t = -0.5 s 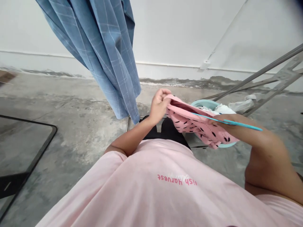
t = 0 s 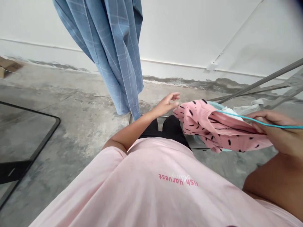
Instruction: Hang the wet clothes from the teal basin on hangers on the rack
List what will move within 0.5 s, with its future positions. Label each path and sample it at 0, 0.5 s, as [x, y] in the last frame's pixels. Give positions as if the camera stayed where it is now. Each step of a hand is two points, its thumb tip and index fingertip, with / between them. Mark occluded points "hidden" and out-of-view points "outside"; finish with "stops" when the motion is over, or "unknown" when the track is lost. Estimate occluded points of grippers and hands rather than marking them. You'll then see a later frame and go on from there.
pink sweater with black dashes: [215, 128] [217, 136]
left hand: [180, 105]/[180, 96] [181, 129]/[187, 123]

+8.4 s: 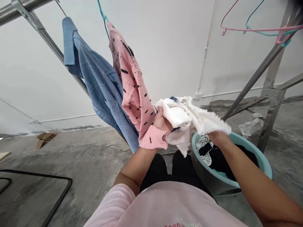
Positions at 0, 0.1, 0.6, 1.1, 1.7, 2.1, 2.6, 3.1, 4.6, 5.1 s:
white top with blue trim: [186, 120] [184, 117] [172, 123] [184, 143] [169, 141] [181, 148] [181, 158] [169, 149] [161, 167] [164, 163]
left hand: [160, 106]/[173, 102] [158, 107]/[172, 102] [152, 105]/[168, 98] [161, 116]/[163, 115] unknown
right hand: [202, 119]/[197, 112] [207, 119]/[195, 111] [192, 128]/[197, 118] [202, 128]/[199, 126] [189, 146]/[186, 141] [202, 137]/[205, 136] [192, 142]/[194, 139] [189, 147]/[186, 140] unknown

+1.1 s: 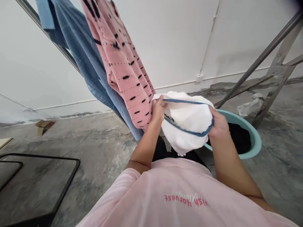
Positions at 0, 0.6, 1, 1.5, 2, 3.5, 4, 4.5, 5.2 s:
white top with blue trim: [186, 122] [172, 119] [183, 126] [183, 135] [170, 129] [164, 143] [167, 139] [168, 133] [163, 132]
right hand: [204, 106]/[201, 105] [193, 122]/[189, 119] [206, 113]/[208, 113] [195, 118]/[197, 116] [190, 126]/[186, 120] unknown

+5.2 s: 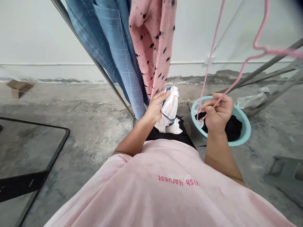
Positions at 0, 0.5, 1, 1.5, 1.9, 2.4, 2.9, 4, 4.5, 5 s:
white top with blue trim: [169, 112] [173, 116] [174, 124] [174, 116] [179, 112] [173, 110] [171, 111] [160, 118] [159, 119] [163, 113]
pink hanger: [237, 60] [244, 74] [248, 130] [217, 103] [217, 114] [249, 87] [252, 97] [245, 90] [241, 101] [194, 103]
left hand: [172, 89]/[172, 92] [175, 100]/[175, 104] [181, 114]/[180, 120] [178, 109]/[179, 106] [156, 92]/[158, 88] [152, 92]/[155, 89] [150, 93]/[153, 86] [158, 96]/[161, 88] [158, 97]/[162, 87] [158, 92]/[160, 87]
right hand: [207, 106]/[215, 94] [267, 99]/[252, 93] outside [226, 110]/[216, 114] [215, 114]/[210, 113] [272, 119]/[256, 124] [283, 124]/[256, 123] [273, 114]/[255, 112] [276, 109]/[245, 103] [207, 110]/[205, 118]

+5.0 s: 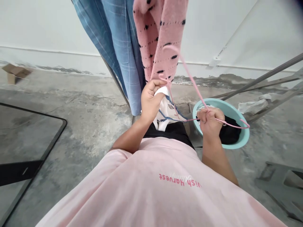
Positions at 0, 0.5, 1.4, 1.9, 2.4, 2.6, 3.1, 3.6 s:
white top with blue trim: [167, 111] [173, 114] [191, 118] [191, 118] [193, 122] [190, 125] [184, 116] [189, 118]
pink hanger: [199, 104] [203, 113] [224, 116] [222, 115] [214, 115] [205, 120] [187, 88] [187, 91]
left hand: [164, 89]/[166, 84] [148, 81]/[146, 78] [165, 101]/[168, 85] [148, 96]/[150, 90] [177, 113]/[181, 114] [180, 111]/[184, 107] [151, 88]/[151, 90] [155, 91]/[157, 90]
right hand: [213, 111]/[208, 119] [207, 115]/[203, 116] [221, 115]/[216, 115] [220, 113]/[215, 114] [211, 115]/[208, 117] [201, 122]/[199, 119] [227, 113]/[223, 108] [249, 112]/[247, 113]

